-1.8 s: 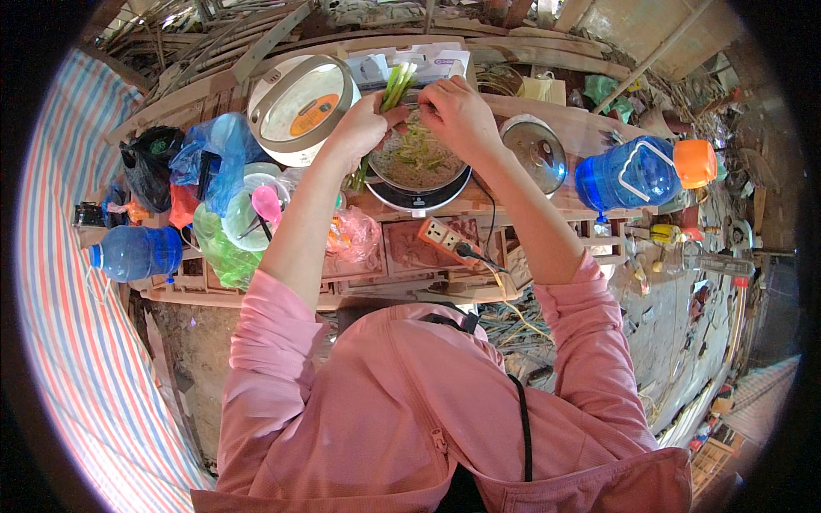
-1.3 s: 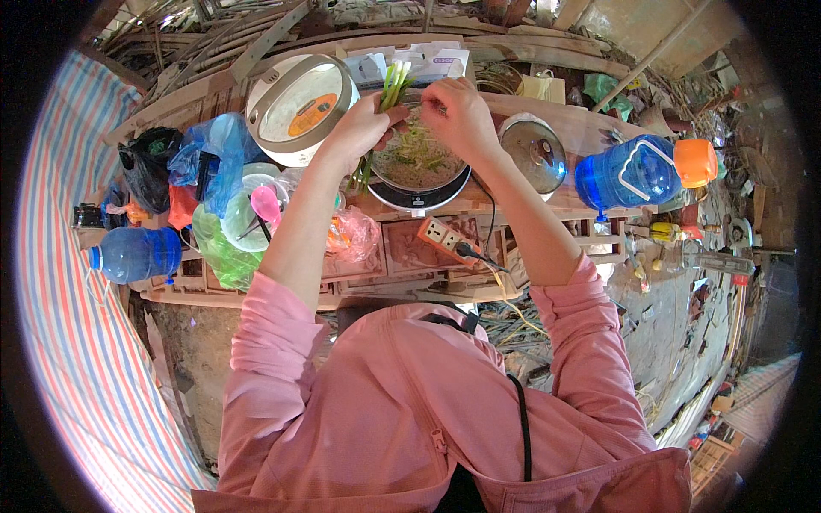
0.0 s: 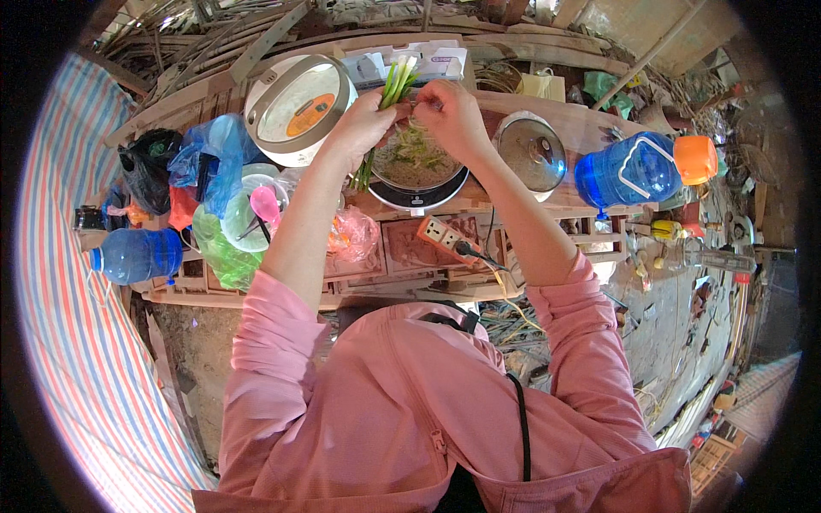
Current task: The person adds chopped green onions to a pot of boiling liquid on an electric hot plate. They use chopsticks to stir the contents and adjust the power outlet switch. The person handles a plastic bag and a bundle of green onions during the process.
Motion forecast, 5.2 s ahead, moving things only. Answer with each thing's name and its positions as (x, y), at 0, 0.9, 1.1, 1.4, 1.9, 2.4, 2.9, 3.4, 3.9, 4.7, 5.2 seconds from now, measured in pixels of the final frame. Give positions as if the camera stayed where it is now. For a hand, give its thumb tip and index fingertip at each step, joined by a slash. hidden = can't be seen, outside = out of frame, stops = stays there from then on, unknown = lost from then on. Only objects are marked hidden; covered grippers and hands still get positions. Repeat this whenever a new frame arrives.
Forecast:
bunch of green onions: (382, 115) (381, 116) (382, 117) (381, 117) (372, 118) (388, 122) (379, 116) (374, 111) (381, 120) (362, 127) (359, 138)
left hand: (408, 103)/(411, 106) (408, 106)/(411, 108) (409, 107)/(410, 110) (406, 114)/(408, 107) (403, 101)/(397, 113) (411, 115)/(406, 108) (402, 109)/(400, 101) (398, 106)/(397, 102) (404, 117)/(391, 117) (384, 117)/(374, 115) (383, 134)/(371, 138)
right hand: (420, 108)/(422, 97) (419, 115)/(421, 104) (420, 116)/(421, 104) (427, 100)/(428, 83) (428, 105)/(428, 96) (427, 100)/(422, 106) (421, 106)/(421, 111) (423, 103)/(427, 110) (453, 95)/(453, 104) (450, 157)/(452, 155) (412, 214)/(426, 211)

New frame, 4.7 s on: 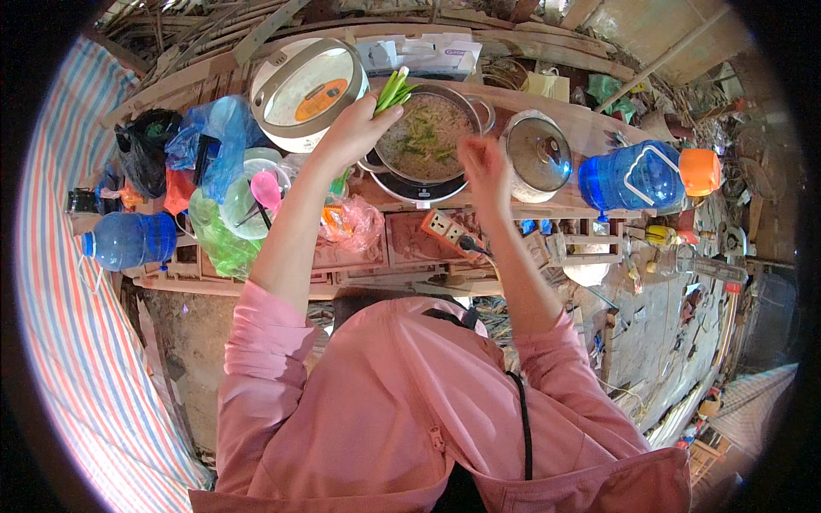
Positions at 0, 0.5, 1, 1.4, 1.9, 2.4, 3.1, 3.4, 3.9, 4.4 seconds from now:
bunch of green onions: (376, 115) (373, 126) (377, 125) (384, 121) (403, 102) (412, 94) (413, 93) (413, 96) (410, 98) (406, 98)
left hand: (401, 107)/(389, 104) (399, 125)/(384, 128) (404, 121)/(391, 125) (408, 123)/(387, 120) (414, 108)/(399, 92) (425, 97)/(406, 93) (424, 100)/(408, 90) (417, 100)/(404, 91) (413, 101)/(402, 89) (412, 105)/(394, 96)
right hand: (462, 152)/(464, 150) (415, 206)/(429, 204) (415, 206)/(420, 208) (463, 143)/(469, 130) (446, 99)/(446, 91) (444, 78)/(440, 69) (442, 76)/(439, 68) (430, 95)/(430, 85) (426, 97)/(429, 85) (441, 84)/(441, 70)

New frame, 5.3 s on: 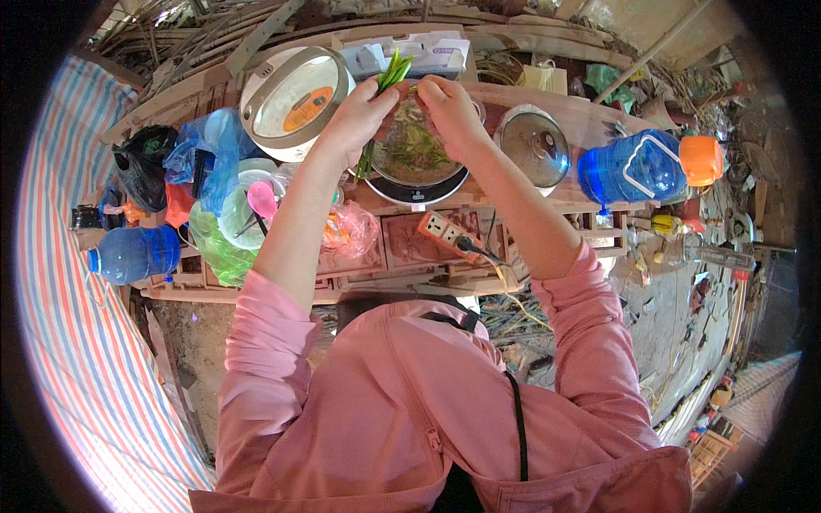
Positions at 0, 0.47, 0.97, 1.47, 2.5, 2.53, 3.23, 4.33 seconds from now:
left hand: (398, 85)/(405, 90) (401, 100)/(392, 92) (397, 96)/(400, 96) (406, 93)/(400, 107) (405, 98)/(406, 104) (404, 97)/(403, 103) (404, 87)/(402, 85) (411, 95)/(406, 97)
right hand: (417, 87)/(419, 97) (444, 84)/(441, 92) (416, 104)/(409, 86) (414, 107)/(420, 101) (419, 108)/(419, 98) (419, 110)/(420, 99) (424, 105)/(424, 91) (432, 95)/(430, 85)

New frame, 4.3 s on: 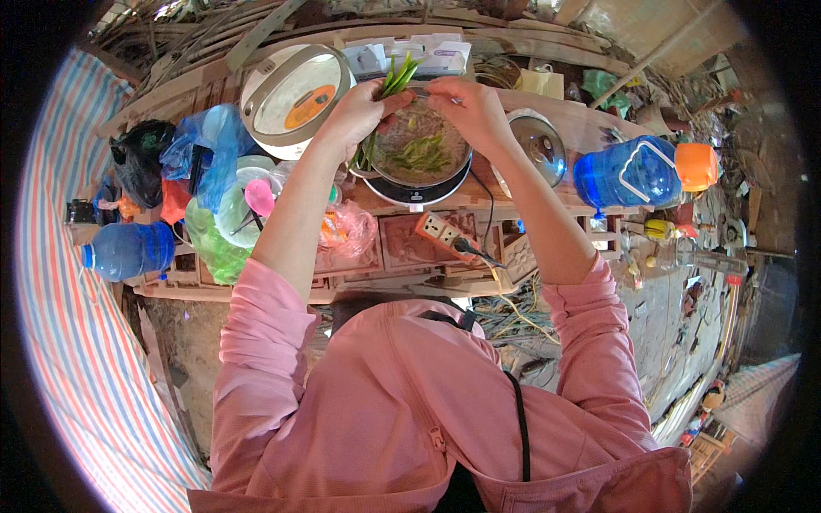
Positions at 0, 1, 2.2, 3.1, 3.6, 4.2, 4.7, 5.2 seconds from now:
bunch of green onions: (382, 103) (401, 89) (404, 90) (410, 90) (420, 85) (406, 90) (420, 83) (405, 92)
right hand: (435, 97)/(434, 87) (421, 95)/(431, 91) (423, 104)/(407, 71) (424, 111)/(427, 93) (430, 92)/(426, 98) (426, 105)/(419, 84) (422, 87)/(431, 95) (426, 104)/(416, 86)

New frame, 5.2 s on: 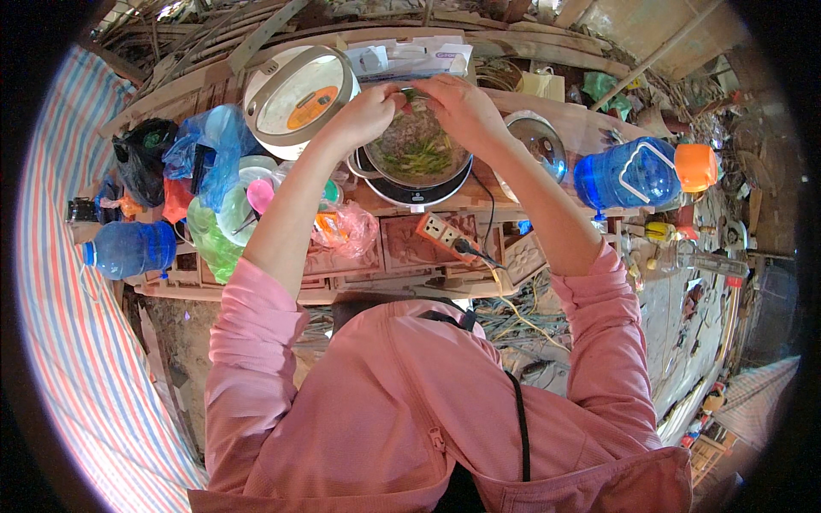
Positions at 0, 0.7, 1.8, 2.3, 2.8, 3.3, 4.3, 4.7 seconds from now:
bunch of green onions: (407, 94) (414, 90) (411, 93) (413, 79) (415, 97) (416, 86) (433, 116) hidden
left hand: (405, 90)/(402, 101) (403, 98)/(418, 99) (416, 97)/(417, 95) (402, 79)/(413, 83) (410, 101)/(420, 109) (413, 94)/(415, 94) (382, 118)/(390, 113) (398, 153)/(402, 126)
right hand: (427, 106)/(418, 87) (416, 103)/(426, 96) (424, 109)/(425, 97) (439, 83)/(431, 99) (426, 106)/(420, 90) (423, 95)/(424, 86) (436, 115)/(433, 106) (454, 130)/(448, 119)

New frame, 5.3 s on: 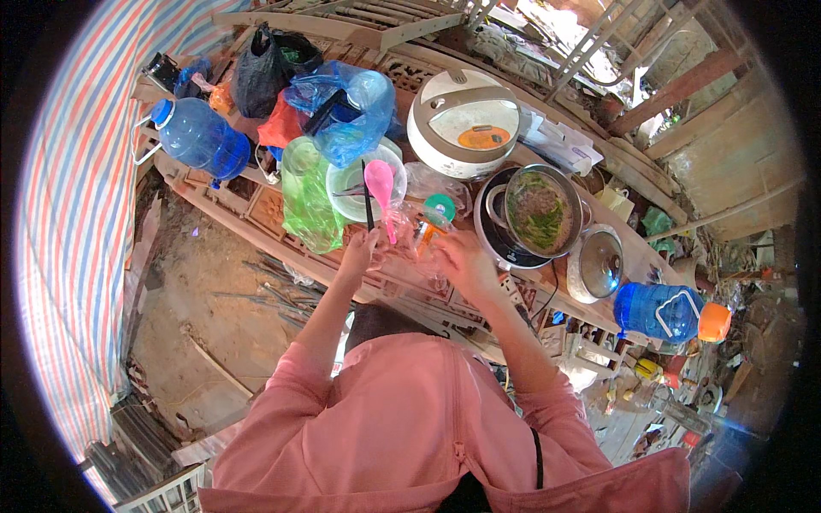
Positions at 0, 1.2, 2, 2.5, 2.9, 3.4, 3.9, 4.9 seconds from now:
pair of black chopsticks: (368, 205) (576, 228) (571, 211) (588, 218) (604, 274) (598, 301) (612, 323) (588, 271)
left hand: (374, 233)/(378, 239) (379, 280)/(388, 292) (394, 305)/(402, 312) (425, 321)/(428, 323) (462, 310)/(462, 311) (488, 261)/(488, 267) (489, 257)/(488, 259) (479, 281)/(472, 277)
right hand: (441, 255)/(439, 242) (575, 214)/(574, 216) (566, 193)/(567, 197) (578, 212)/(579, 212) (587, 279)/(591, 270) (582, 309)/(585, 300) (599, 336)/(598, 329) (573, 271)/(572, 266)

